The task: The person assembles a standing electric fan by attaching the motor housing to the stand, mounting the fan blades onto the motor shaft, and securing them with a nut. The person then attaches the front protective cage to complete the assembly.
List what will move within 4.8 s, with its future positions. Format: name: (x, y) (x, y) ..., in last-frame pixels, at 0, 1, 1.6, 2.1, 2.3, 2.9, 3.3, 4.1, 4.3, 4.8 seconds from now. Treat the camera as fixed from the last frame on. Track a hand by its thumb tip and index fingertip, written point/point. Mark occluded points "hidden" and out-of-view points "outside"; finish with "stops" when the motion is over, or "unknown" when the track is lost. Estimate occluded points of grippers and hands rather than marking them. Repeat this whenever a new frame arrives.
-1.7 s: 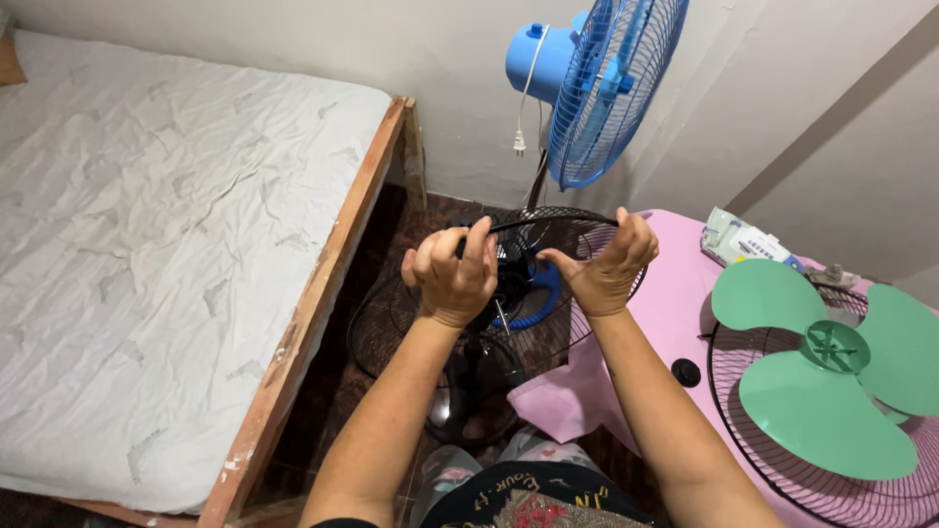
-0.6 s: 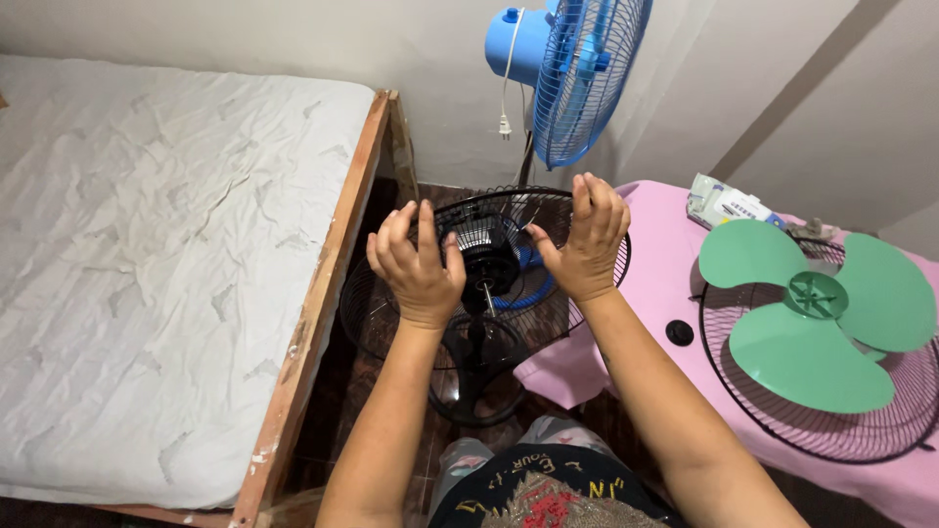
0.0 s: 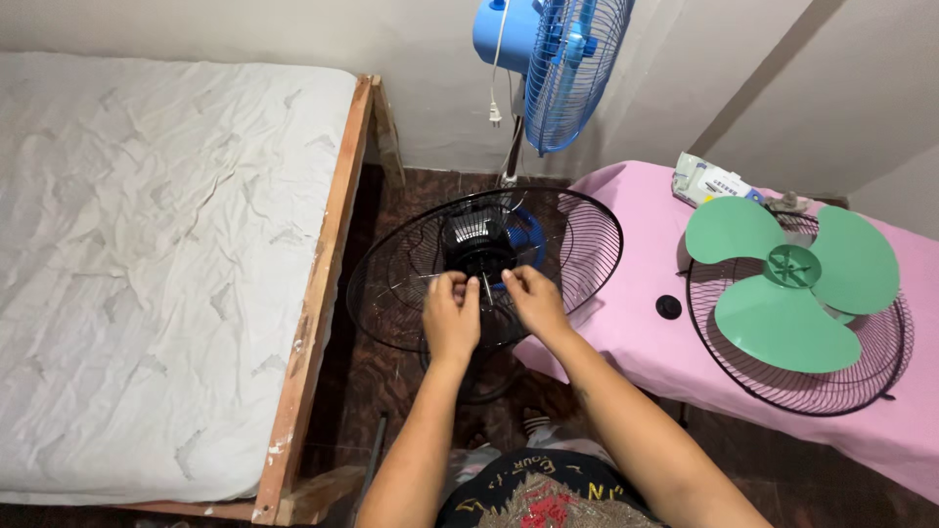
green three-blade fan propeller: (792, 267) (792, 267) (792, 267) (792, 267) (792, 267) (792, 267) (813, 235) (836, 205) (860, 187) (812, 148)
left hand: (471, 283)/(461, 284) (486, 273)/(489, 286) (489, 275)/(488, 285) (474, 282)/(484, 291) (463, 300)/(476, 306) (639, 350)/(631, 343) (758, 331)/(771, 295) (792, 267)/(813, 248) (788, 232)/(815, 212) (720, 209)/(714, 206)
right hand: (505, 275)/(512, 278) (503, 273)/(500, 289) (508, 272)/(502, 284) (503, 280)/(497, 295) (504, 314)/(504, 320) (653, 342)/(645, 343) (752, 330)/(745, 332) (760, 334)/(747, 334) (778, 309)/(758, 300) (782, 281)/(780, 266)

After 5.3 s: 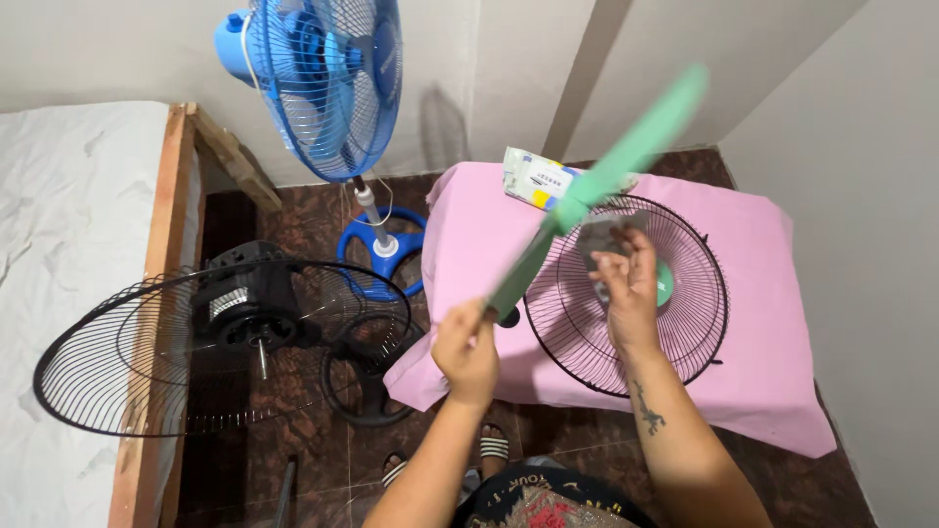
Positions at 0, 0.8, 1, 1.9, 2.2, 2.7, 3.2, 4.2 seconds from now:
green three-blade fan propeller: (572, 208) (573, 272) (547, 284) (481, 357) (469, 378) (409, 431) (327, 429) (260, 442)
left hand: (485, 313)/(483, 302) (478, 396)/(477, 371) (459, 378)/(462, 362) (439, 484)/(436, 401) (416, 448)/(413, 403) (353, 454)/(366, 411) (284, 448)/(282, 425) outside
right hand: (602, 255)/(618, 223) (617, 276)/(584, 261) (596, 287)/(567, 266) (518, 378)/(490, 370) (505, 397)/(478, 373) (454, 406)/(416, 417) (367, 417)/(331, 435) (327, 441)/(321, 426)

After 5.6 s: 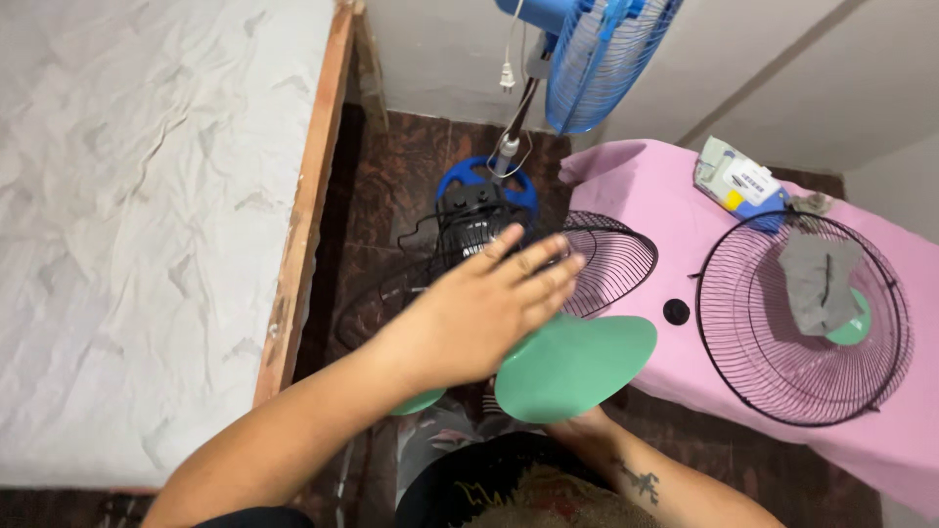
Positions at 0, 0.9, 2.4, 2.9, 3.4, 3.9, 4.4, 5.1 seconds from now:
green three-blade fan propeller: (540, 349) (517, 338) (518, 339) (518, 349) (524, 362) (522, 377) (531, 369) (611, 344)
black standing fan with rear wire cage: (478, 246) (484, 224) (495, 237) (497, 235) (495, 244) (496, 250) (497, 253) (505, 260)
left hand: (522, 325)/(569, 279) (538, 253)/(604, 242) (533, 239)/(613, 220) (551, 248)/(619, 214) (547, 256)/(619, 215) (538, 259)/(614, 209) (541, 255)/(609, 206) (547, 282)/(634, 228)
right hand: (538, 351)/(513, 335) (545, 334)/(530, 322) (535, 350)/(517, 339) (540, 344)/(531, 337) (556, 348)/(539, 337) (541, 357)/(524, 352) (540, 353)/(530, 345) (542, 349)/(530, 342)

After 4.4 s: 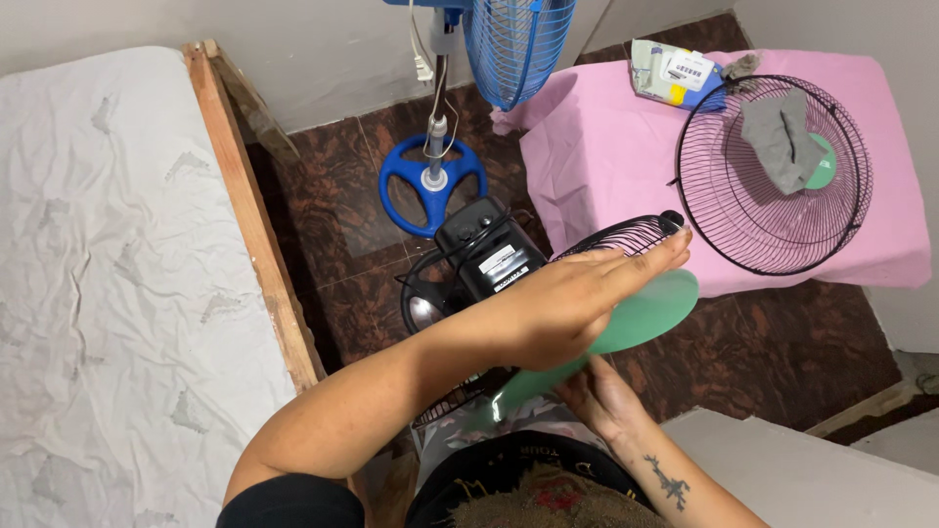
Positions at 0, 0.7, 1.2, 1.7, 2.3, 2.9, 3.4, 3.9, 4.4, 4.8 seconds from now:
green three-blade fan propeller: (578, 361) (646, 308) (594, 320) (562, 338) (502, 353) (529, 366) (531, 367) (549, 392) (554, 394) (562, 401)
black standing fan with rear wire cage: (511, 274) (524, 278) (519, 269) (508, 254) (500, 232) (543, 246) (536, 249) (527, 266) stops
left hand: (603, 297)/(680, 235) (618, 320)/(709, 245) (617, 290)/(699, 215) (630, 279)/(695, 225) (621, 267)/(687, 219) (635, 316)/(723, 304) (629, 327)/(725, 315) (649, 337)/(745, 323) (660, 341)/(753, 328) (662, 333)/(756, 317)
right hand: (582, 344)/(564, 336) (583, 340)/(563, 334) (585, 371)/(608, 342) (550, 375)/(575, 326) (534, 349)/(573, 319) (504, 365)/(549, 337) (507, 365)/(541, 342) (563, 393)/(590, 371) (547, 399)/(558, 385) (556, 405)/(561, 394)

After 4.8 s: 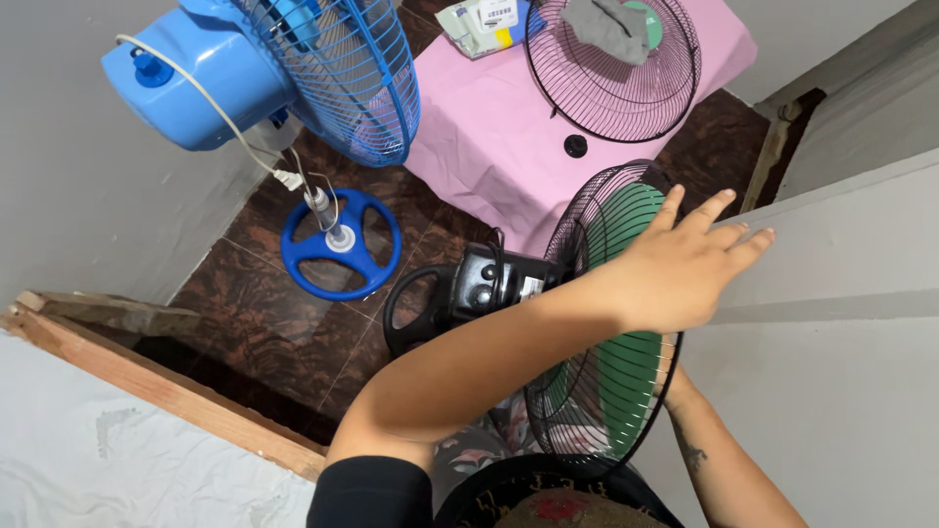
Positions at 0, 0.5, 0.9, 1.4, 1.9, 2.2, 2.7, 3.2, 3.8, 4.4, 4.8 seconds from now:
green three-blade fan propeller: (619, 352) (648, 354) (619, 354) (572, 335) (583, 335) (593, 332) (633, 310) (632, 297) (617, 307) (600, 321) (588, 310)
black standing fan with rear wire cage: (550, 285) (569, 283) (556, 291) (558, 368) (577, 376) (602, 393) (603, 332) (603, 332) (546, 322) (545, 325) (540, 326)
left hand: (704, 284)/(767, 230) (742, 278)/(799, 228) (710, 292)/(774, 236) (639, 283)/(676, 210) (637, 276)/(637, 204) (663, 290)/(663, 239) (655, 388)/(656, 354) (564, 346)/(553, 328) (537, 317)/(532, 308) (544, 312)/(539, 309) (551, 310)/(551, 306)
right hand: (617, 359)/(614, 347) (638, 356)/(629, 340) (622, 341)/(614, 330) (574, 354)/(582, 301) (581, 363)/(594, 316) (600, 361)/(612, 332) (628, 340)/(650, 291) (671, 329)/(668, 275) (674, 335)/(669, 285) (628, 338)/(622, 289) (605, 324)/(604, 279)

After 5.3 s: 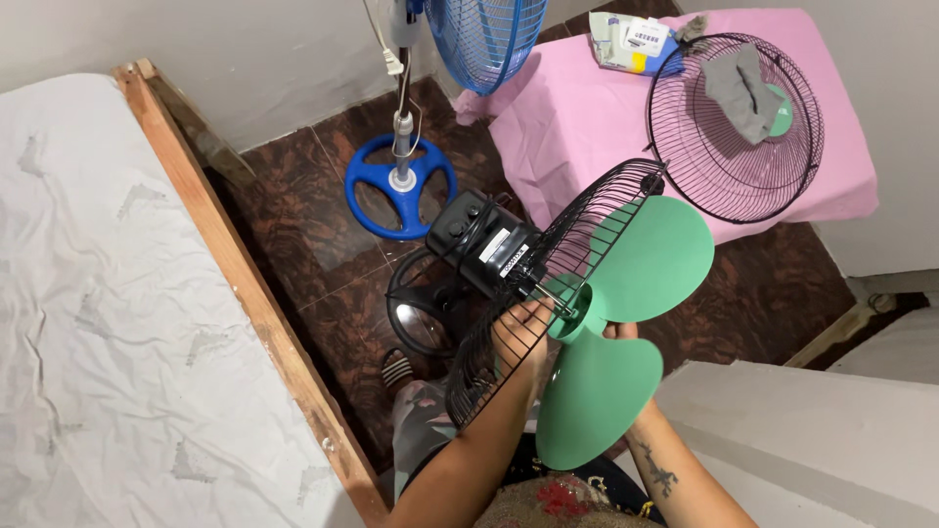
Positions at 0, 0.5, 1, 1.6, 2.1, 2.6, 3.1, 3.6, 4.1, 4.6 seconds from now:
black standing fan with rear wire cage: (525, 273) (525, 283) (527, 282) (535, 278) (529, 277) (528, 279) (527, 278) (527, 276) (526, 276) (534, 298)
left hand: (548, 302)/(546, 306) (532, 309)/(545, 316) (537, 313)/(547, 318) (545, 304)/(555, 314) (551, 318)/(548, 315) (555, 311)/(545, 310) (548, 305)/(550, 309) (547, 305)/(548, 311) (552, 331)/(542, 308) (525, 456)/(518, 440)
right hand: (590, 332)/(608, 293) (591, 335)/(604, 300) (591, 335)/(607, 299) (594, 333)/(615, 293) (583, 346)/(614, 301) (596, 344)/(610, 311) (599, 349)/(612, 315) (584, 349)/(606, 315) (572, 343)/(605, 301) (565, 354)/(600, 309)

